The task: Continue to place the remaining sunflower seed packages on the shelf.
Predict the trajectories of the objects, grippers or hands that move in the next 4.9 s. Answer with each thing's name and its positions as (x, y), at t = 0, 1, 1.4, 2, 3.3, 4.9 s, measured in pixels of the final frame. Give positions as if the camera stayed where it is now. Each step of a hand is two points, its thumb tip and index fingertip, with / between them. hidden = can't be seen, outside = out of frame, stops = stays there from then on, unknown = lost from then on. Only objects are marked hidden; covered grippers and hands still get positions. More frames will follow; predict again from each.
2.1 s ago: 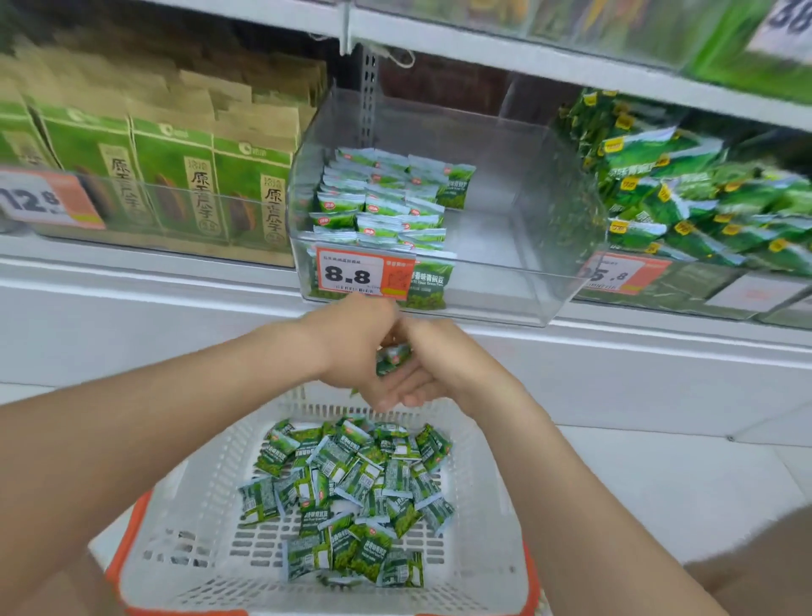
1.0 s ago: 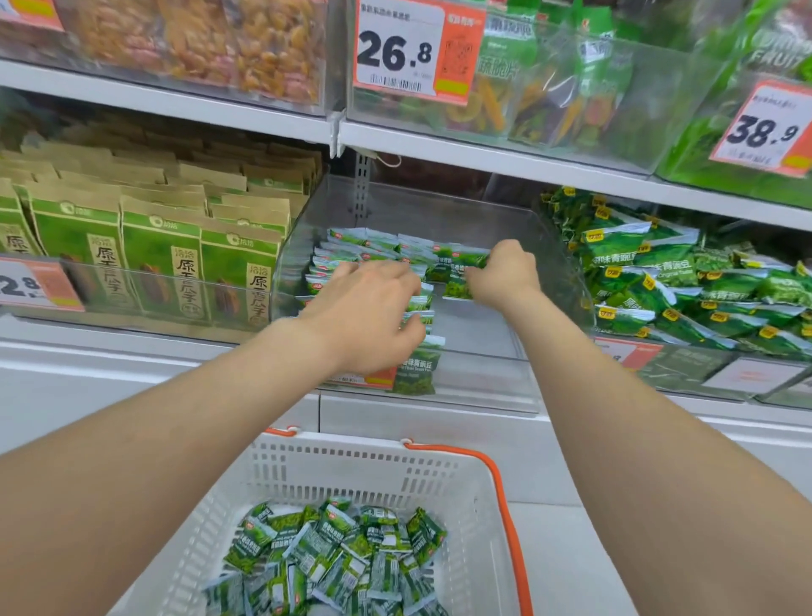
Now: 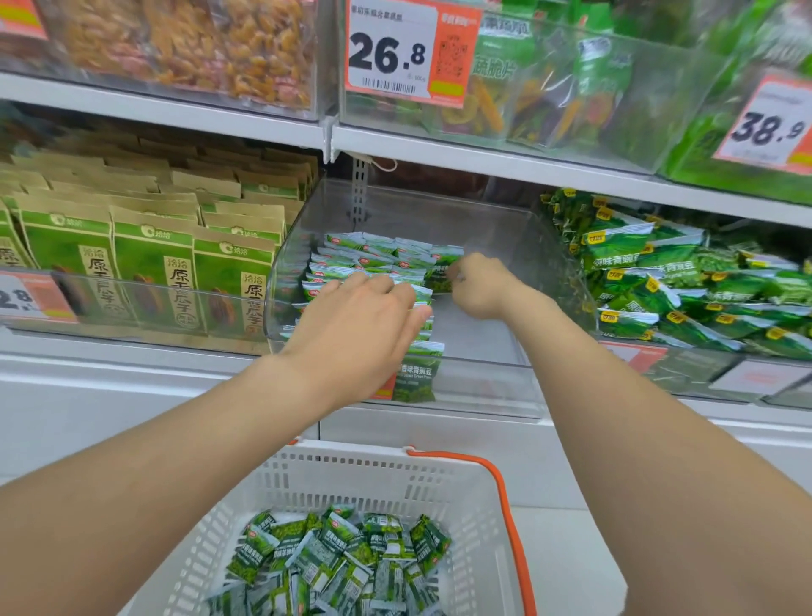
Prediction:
small green snack packet: outside outside outside (367, 560) (458, 271) (448, 287)

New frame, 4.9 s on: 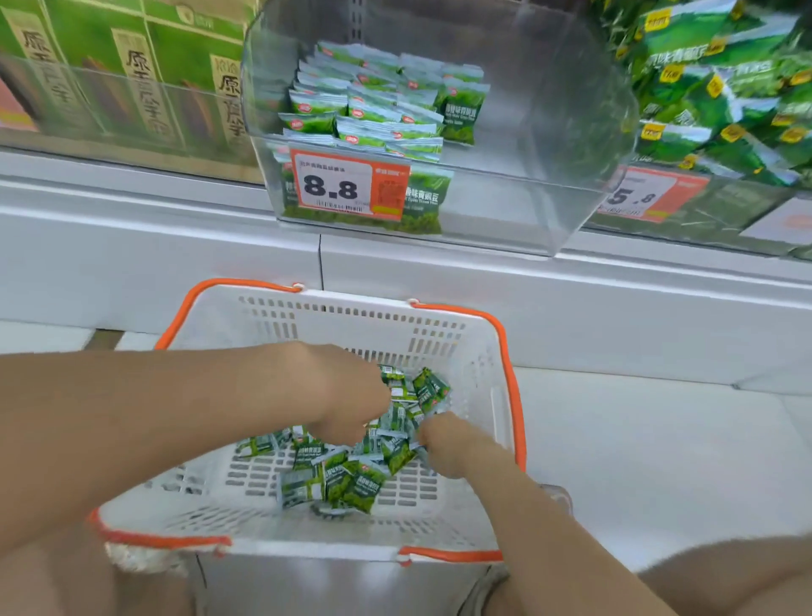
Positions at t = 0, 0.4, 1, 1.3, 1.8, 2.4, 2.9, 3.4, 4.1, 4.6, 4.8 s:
small green snack packet: hidden (416, 429) (375, 369) (389, 280) (482, 81) (461, 119) (460, 119) (462, 128) (466, 142) stops
small green snack packet: (364, 486) (364, 486) (364, 486) (364, 486) (364, 486) (364, 486) (364, 486) (364, 486) (364, 486) (372, 492) (401, 450)

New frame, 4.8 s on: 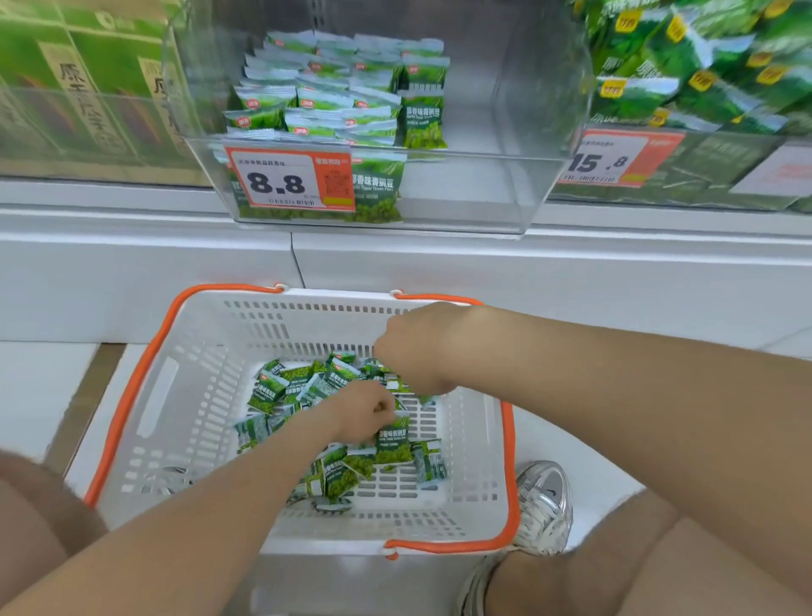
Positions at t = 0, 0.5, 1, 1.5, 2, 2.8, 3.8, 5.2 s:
small green snack packet: (393, 438) (420, 326) (430, 93) (429, 107) (414, 118) (414, 101) (422, 93) (422, 93)
left hand: (388, 412)/(366, 422) (403, 272)/(398, 299) (345, 96)/(350, 73) (368, 118)/(375, 88) (374, 116)/(378, 109) (375, 111)/(381, 109) (375, 186)/(362, 193) (403, 320)/(400, 293)
right hand: (419, 354)/(413, 361) (417, 335)/(426, 301) (424, 105)/(434, 96) (424, 115)/(449, 94) (405, 139)/(423, 123) (420, 110)/(443, 80) (403, 151)/(416, 164) (406, 332)/(415, 272)

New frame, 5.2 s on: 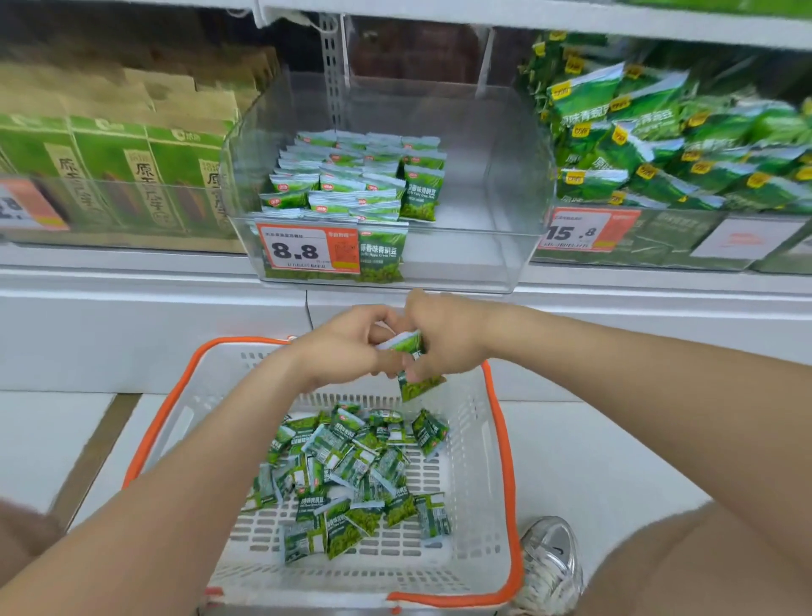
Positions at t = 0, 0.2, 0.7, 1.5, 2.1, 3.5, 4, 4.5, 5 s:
small green snack packet: (412, 365) (414, 336) (433, 168) (418, 187) (416, 193) (416, 193) (416, 193) (416, 193) hidden
small green snack packet: hidden hidden hidden hidden hidden (370, 442) (431, 374) (419, 313) (428, 186)
left hand: (405, 370)/(403, 345) (389, 345)/(400, 322) (353, 203)/(366, 191) (374, 199)/(373, 222) (376, 200)/(377, 203) (354, 481)/(369, 459) (422, 359)/(415, 359) (406, 272)/(411, 276) (369, 192)/(370, 204)
right hand: (408, 380)/(416, 327) (407, 360)/(433, 331) (422, 174)/(446, 184) (415, 194)/(442, 171) (423, 150)/(430, 167) (424, 372)/(426, 364) (439, 376)/(451, 346) (414, 320)/(427, 306) (438, 193)/(458, 194)

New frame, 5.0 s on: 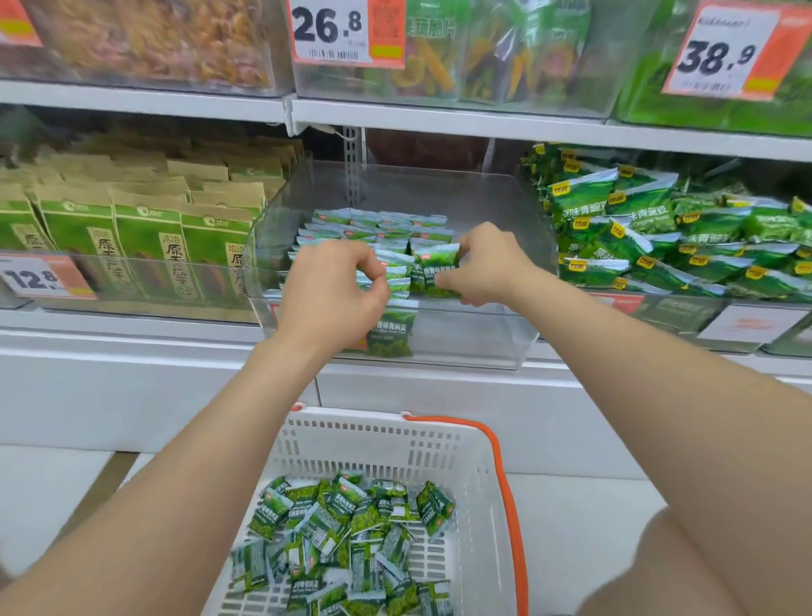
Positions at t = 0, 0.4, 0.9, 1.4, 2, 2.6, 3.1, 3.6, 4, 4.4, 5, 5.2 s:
small green snack packet: hidden hidden hidden hidden hidden (436, 417) (421, 350) (444, 272) (436, 289) (422, 280) stops
left hand: (380, 278)/(380, 289) (373, 293)/(376, 301) (376, 283)/(372, 287) (367, 501)/(356, 511) (324, 533)/(337, 499) (448, 446)/(428, 403) (433, 352)/(406, 329) (388, 276)/(396, 267) (397, 288)/(396, 278) (391, 287)/(393, 283) (398, 288)/(390, 274) (390, 350)/(383, 348)
right hand: (445, 275)/(464, 276) (423, 274)/(452, 273) (414, 266)/(435, 280) (429, 467)/(441, 476) (409, 455)/(419, 457) (420, 415)/(421, 383) (436, 382)/(448, 386) (433, 285)/(441, 274) (431, 301)/(455, 263) (422, 291)/(444, 265) (419, 261)/(442, 275) (414, 366)/(444, 375)

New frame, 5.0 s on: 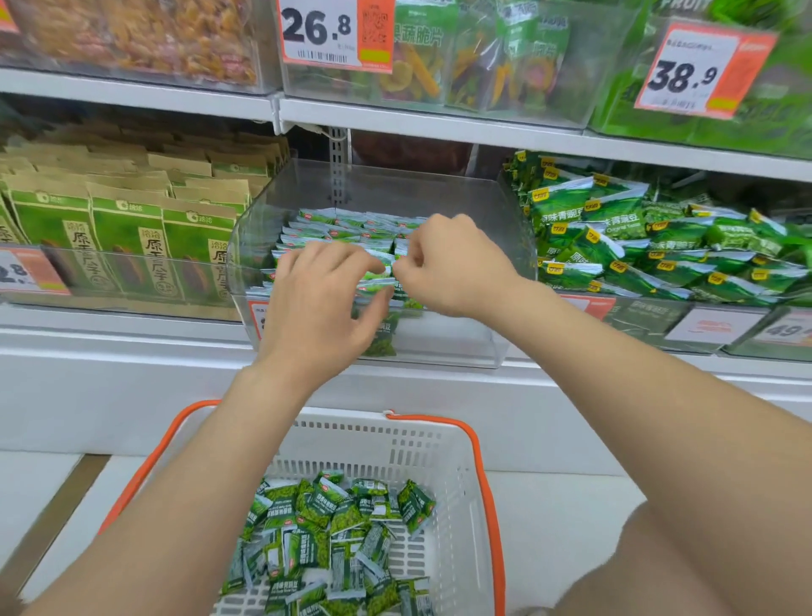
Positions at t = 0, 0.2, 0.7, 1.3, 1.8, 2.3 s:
small green snack packet: hidden hidden hidden (388, 536) (408, 442) (403, 294)
left hand: (384, 288)/(377, 275) (375, 349)/(368, 347) (347, 569)/(377, 556) (386, 548)/(393, 530) (423, 448)/(425, 431) (402, 332)/(382, 266)
right hand: (406, 262)/(428, 276) (399, 366)/(429, 373) (417, 482)/(422, 488) (414, 449)/(422, 456) (416, 451)/(454, 429) (410, 294)/(426, 286)

